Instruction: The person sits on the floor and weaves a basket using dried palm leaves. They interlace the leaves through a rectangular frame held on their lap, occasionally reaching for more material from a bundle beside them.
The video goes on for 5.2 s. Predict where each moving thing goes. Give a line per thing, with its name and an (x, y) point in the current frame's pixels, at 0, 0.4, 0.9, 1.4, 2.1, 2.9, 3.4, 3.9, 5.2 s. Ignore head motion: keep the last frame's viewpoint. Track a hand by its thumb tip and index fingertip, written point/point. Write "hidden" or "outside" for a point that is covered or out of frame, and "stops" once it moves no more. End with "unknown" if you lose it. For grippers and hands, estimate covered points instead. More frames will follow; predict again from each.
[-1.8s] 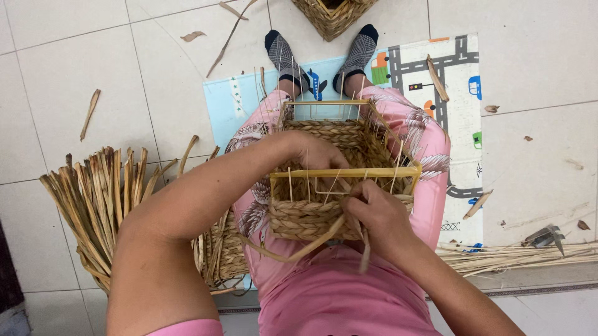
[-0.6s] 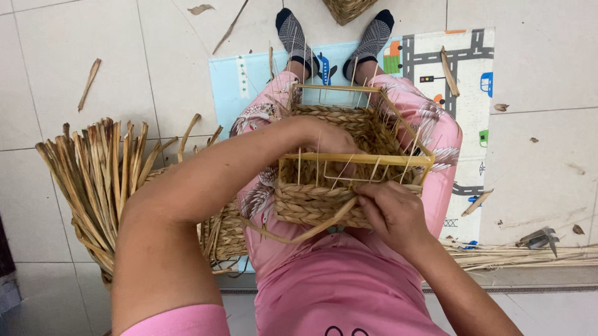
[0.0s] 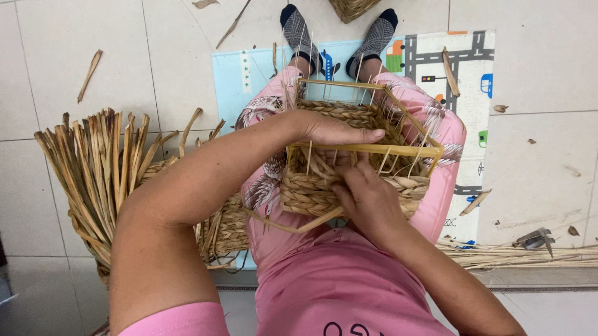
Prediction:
long dried leaf strand with thin tail: (313, 224) (327, 208) (350, 201) (334, 216) (342, 167) (298, 127) (283, 155) (258, 159) (292, 142)
thin brownish dried leaf strand: (322, 168) (355, 166) (321, 173) (287, 180) (239, 163) (246, 182) (251, 197) hidden (246, 133)
left hand: (379, 131)/(366, 159) (330, 168)/(326, 156) (354, 199)/(357, 175) (307, 179)/(315, 171) (319, 164)/(320, 161) (340, 163)/(347, 147) (346, 189)/(346, 168) (315, 173)/(320, 165) (302, 178)/(299, 172)
right hand: (337, 190)/(341, 176) (369, 196)/(374, 175) (339, 267)/(336, 255) (373, 171)/(369, 148) (369, 156)/(362, 149) (352, 175)/(360, 168) (345, 174)/(340, 159) (346, 158)/(346, 156) (332, 165)/(333, 159)

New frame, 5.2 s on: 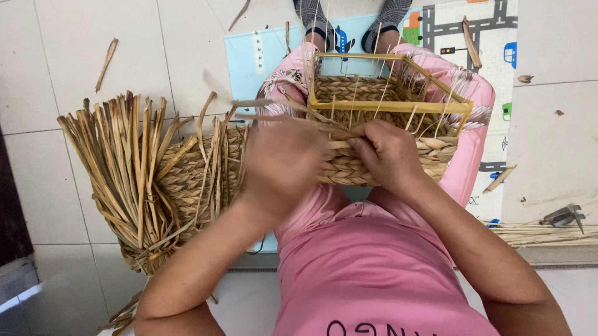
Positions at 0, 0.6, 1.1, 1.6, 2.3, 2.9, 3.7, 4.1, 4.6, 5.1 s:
long dried leaf strand with thin tail: (313, 114) (344, 158) (344, 173) (292, 173) (330, 163) (329, 161) (337, 156) (338, 153) (335, 165) (256, 154)
thin brownish dried leaf strand: (266, 105) (339, 104) (324, 117) (328, 105) (312, 112) (314, 123) (285, 138) (287, 140) (291, 140) hidden
left hand: (325, 148)/(323, 141) (339, 138)/(346, 123) (341, 162)/(337, 161) (352, 180)/(357, 158) (311, 147)/(304, 144) (307, 165)/(303, 142) (332, 180)/(324, 160) (330, 164)/(328, 147) (343, 176)/(334, 158) (321, 142)/(315, 139)

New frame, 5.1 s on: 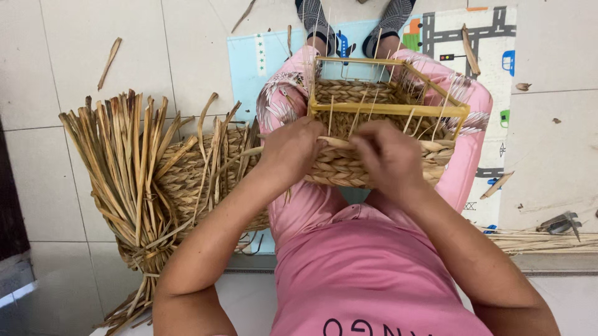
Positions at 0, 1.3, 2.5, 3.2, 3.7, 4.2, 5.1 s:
long dried leaf strand with thin tail: (257, 151) (280, 114) (315, 133) (312, 146) (312, 150) (300, 160) (296, 160)
thin brownish dried leaf strand: hidden (276, 149) hidden (282, 126) (290, 87) (316, 111) (286, 115)
left hand: (322, 141)/(316, 137) (327, 149)/(326, 126) (311, 131)/(301, 124) (311, 159)/(309, 142) (317, 123)/(316, 115) (310, 118)/(314, 113) (246, 105)/(264, 107)
right hand: (354, 135)/(361, 127) (335, 134)/(335, 130) (341, 131)/(346, 120) (320, 136)/(323, 131) (319, 140)/(323, 128) (317, 154)/(319, 123) (321, 155)/(319, 125)

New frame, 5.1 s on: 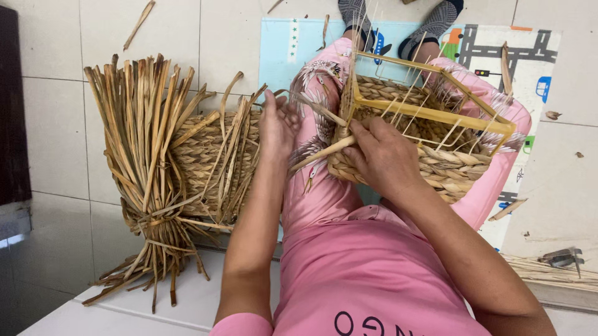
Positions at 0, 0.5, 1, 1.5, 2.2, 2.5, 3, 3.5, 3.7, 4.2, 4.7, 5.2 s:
long dried leaf strand with thin tail: (322, 154) (339, 144) (318, 156) (311, 141) (345, 95) (332, 90) (333, 90) (329, 106) (362, 160) (376, 169) (376, 161) (386, 179)
thin brownish dried leaf strand: (316, 107) (273, 132) (378, 195) (375, 208) (381, 219) (381, 221) (370, 220) (358, 218) (354, 192) hidden hidden hidden
left hand: (275, 92)/(292, 97) (331, 139)/(329, 138) (341, 173)/(333, 156) (336, 145)/(337, 137) (352, 123)/(362, 129) (354, 122)/(365, 129) (352, 120)/(365, 125) (353, 123)/(362, 131) (348, 136)/(352, 126) (374, 140)/(375, 130) (367, 139)/(367, 129) (369, 147)/(369, 148)
right hand: (348, 152)/(352, 122) (353, 150)/(350, 128) (358, 168)/(355, 157) (356, 180)/(348, 168) (378, 167)/(367, 153) (371, 152)/(368, 143) (366, 150)/(361, 134) (372, 164)/(368, 152) (395, 196)/(383, 179) (411, 218)/(397, 203) (379, 170)/(375, 152) (397, 157)/(399, 144)

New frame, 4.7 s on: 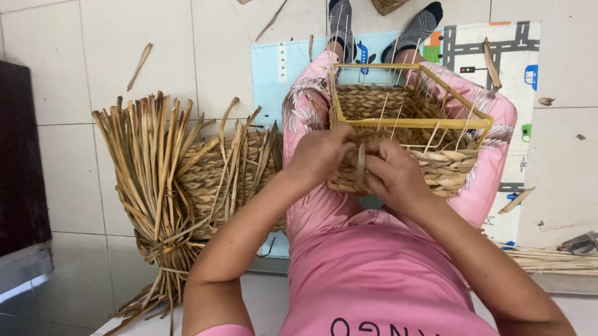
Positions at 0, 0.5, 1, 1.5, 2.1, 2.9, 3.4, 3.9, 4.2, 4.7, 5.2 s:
long dried leaf strand with thin tail: (361, 163) (371, 178) (356, 179) (354, 170) (353, 164) (356, 166) (370, 188) (370, 188) (370, 188) (370, 188) (385, 171)
thin brownish dried leaf strand: hidden hidden (360, 152) (378, 147) (378, 147) (378, 147) (378, 147) (378, 147) (378, 147) (378, 147) (387, 153)
broad pale dried leaf strand: hidden hidden hidden hidden hidden (217, 161) (210, 172) (392, 161) (439, 161) (470, 214) (499, 199)
left hand: (350, 143)/(349, 134) (352, 151)/(352, 151) (303, 141)/(300, 131) (255, 192)/(249, 187) (240, 193)/(241, 197) (229, 180)/(225, 181) (260, 187)/(263, 184) (277, 157)/(282, 147) (324, 167)/(322, 161) (371, 187)/(371, 181) (356, 151)/(359, 145)
right hand: (366, 171)/(358, 155) (380, 157)/(380, 144) (380, 169)/(391, 161) (385, 176)/(393, 175) (383, 178)/(390, 179) (382, 184)/(387, 180) (333, 223)/(327, 202) (518, 190)/(514, 188) (519, 191)/(533, 175) (382, 197)/(381, 183) (399, 174)/(401, 164)

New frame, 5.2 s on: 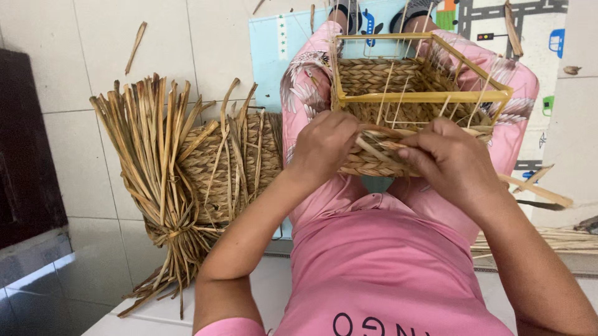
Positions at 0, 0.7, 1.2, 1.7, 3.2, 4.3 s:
long dried leaf strand with thin tail: (376, 154) (375, 153) (387, 153) (398, 152) hidden (409, 144)
thin brownish dried leaf strand: (388, 133) hidden hidden (429, 119) hidden hidden
broad pale dried leaf strand: (509, 181) (464, 161) (498, 160) (499, 196) (427, 129) (485, 112)
left hand: (354, 133)/(357, 126) (365, 119)/(363, 106) (371, 132)/(376, 126) (370, 133)/(370, 123) (383, 130)/(389, 128) (383, 134)/(386, 128)
right hand: (401, 156)/(403, 145) (375, 143)/(373, 132) (416, 139)/(421, 134) (390, 131)/(385, 125) (439, 129)/(445, 122) (409, 144)/(404, 127)

